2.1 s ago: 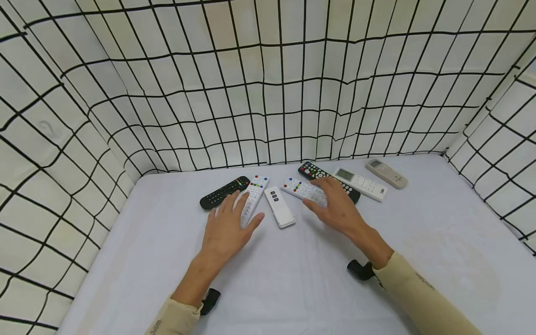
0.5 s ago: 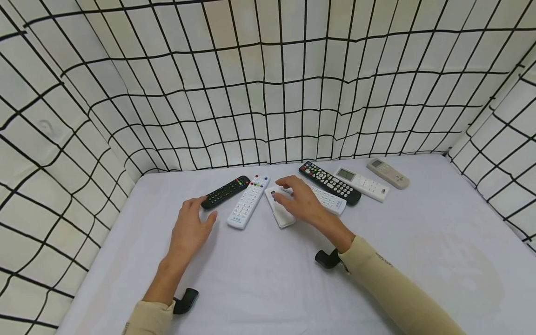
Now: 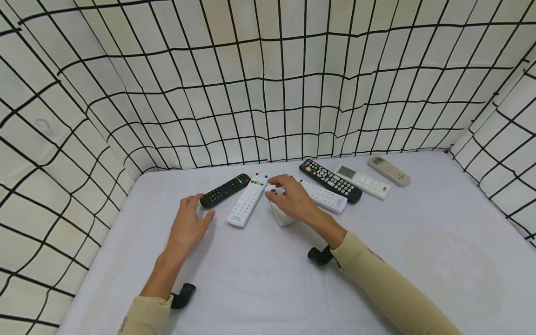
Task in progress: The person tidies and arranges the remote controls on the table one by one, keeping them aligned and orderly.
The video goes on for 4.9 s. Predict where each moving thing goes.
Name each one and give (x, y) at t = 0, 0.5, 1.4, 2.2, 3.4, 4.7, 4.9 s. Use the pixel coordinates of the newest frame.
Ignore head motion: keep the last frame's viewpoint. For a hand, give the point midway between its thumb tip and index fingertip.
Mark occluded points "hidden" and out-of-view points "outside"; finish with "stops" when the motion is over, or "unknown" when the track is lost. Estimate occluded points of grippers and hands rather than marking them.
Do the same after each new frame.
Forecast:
right hand: (257, 187) (251, 186) (245, 183) (240, 183) (235, 178) stops

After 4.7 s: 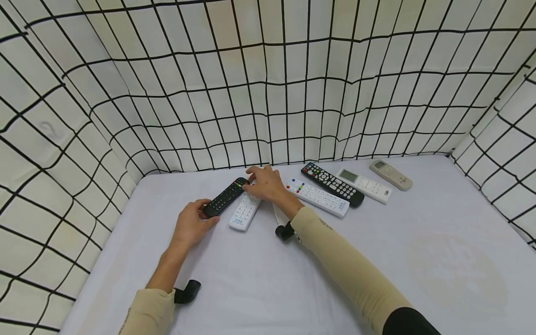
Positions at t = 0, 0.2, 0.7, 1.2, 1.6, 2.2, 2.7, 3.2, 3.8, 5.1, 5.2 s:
short black remote control: (225, 197) (226, 199) (220, 204) (212, 212) (210, 216) (203, 222) stops
left hand: (204, 209) (206, 212) (203, 221) (200, 227) (198, 231) (190, 238) stops
right hand: (235, 178) (235, 178) (225, 179) (213, 188) (209, 193) (200, 202) stops

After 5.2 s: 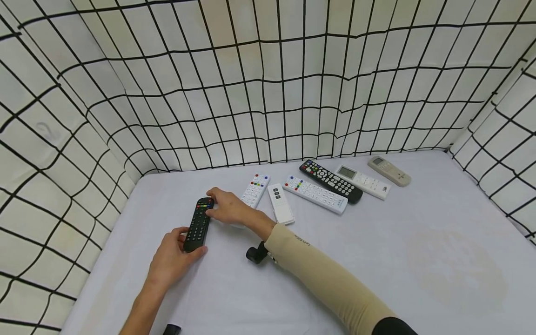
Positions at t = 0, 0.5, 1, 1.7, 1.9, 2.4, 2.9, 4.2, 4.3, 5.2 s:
long white remote with colored buttons: (250, 198) (250, 198) (250, 198) (250, 198) (250, 198) (250, 198) (250, 198) (249, 204) (249, 204) (241, 207)
left hand: (187, 237) (186, 237) (204, 221) (223, 220) (226, 219) (227, 221) (227, 222) (231, 225) (232, 225) (227, 229)
right hand: (197, 202) (200, 198) (219, 184) (242, 173) (247, 171) (254, 172) (258, 172) (254, 176) (254, 176) (244, 177)

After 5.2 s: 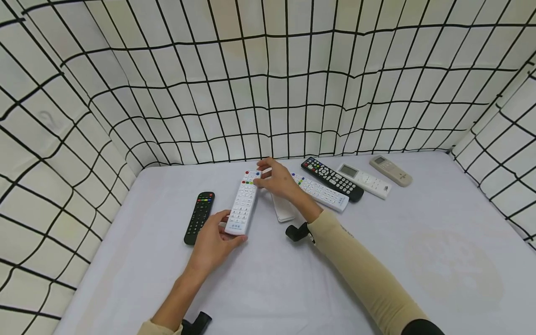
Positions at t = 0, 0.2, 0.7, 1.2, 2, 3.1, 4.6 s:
long white remote with colored buttons: (244, 203) (242, 204) (239, 206) (236, 208) (232, 213) stops
left hand: (228, 224) (227, 225) (223, 229) (221, 231) (219, 236) (217, 238) (236, 225)
right hand: (246, 173) (245, 175) (241, 178) (237, 181) (232, 187) (230, 192) (242, 177)

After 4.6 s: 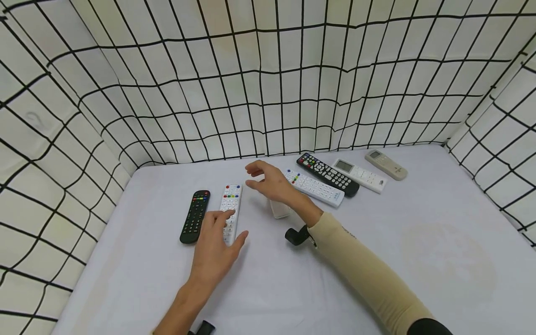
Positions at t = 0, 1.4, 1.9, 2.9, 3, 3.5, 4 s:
small white remote with dark buttons: (278, 205) (278, 205) (278, 205) (275, 197) (275, 196) (270, 196) (263, 202)
left hand: (231, 223) (258, 214) (261, 211) (266, 209) (265, 208) (263, 208) (261, 210)
right hand: (237, 175) (262, 174) (260, 178) (261, 180) (262, 179) (263, 177) (262, 182)

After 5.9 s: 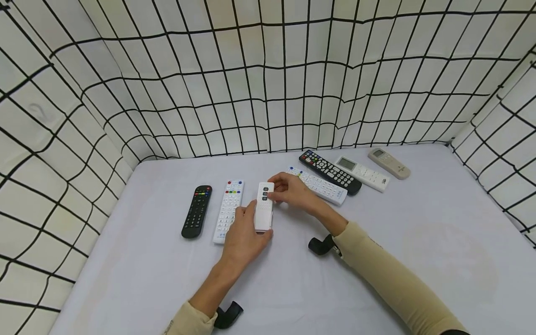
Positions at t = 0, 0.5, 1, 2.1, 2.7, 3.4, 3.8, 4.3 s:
left hand: (254, 216) (251, 218) (250, 219) (251, 220) (252, 214) (269, 204) (277, 201) (283, 197)
right hand: (258, 189) (255, 193) (255, 194) (256, 194) (259, 192) (284, 182) (295, 182) (307, 182)

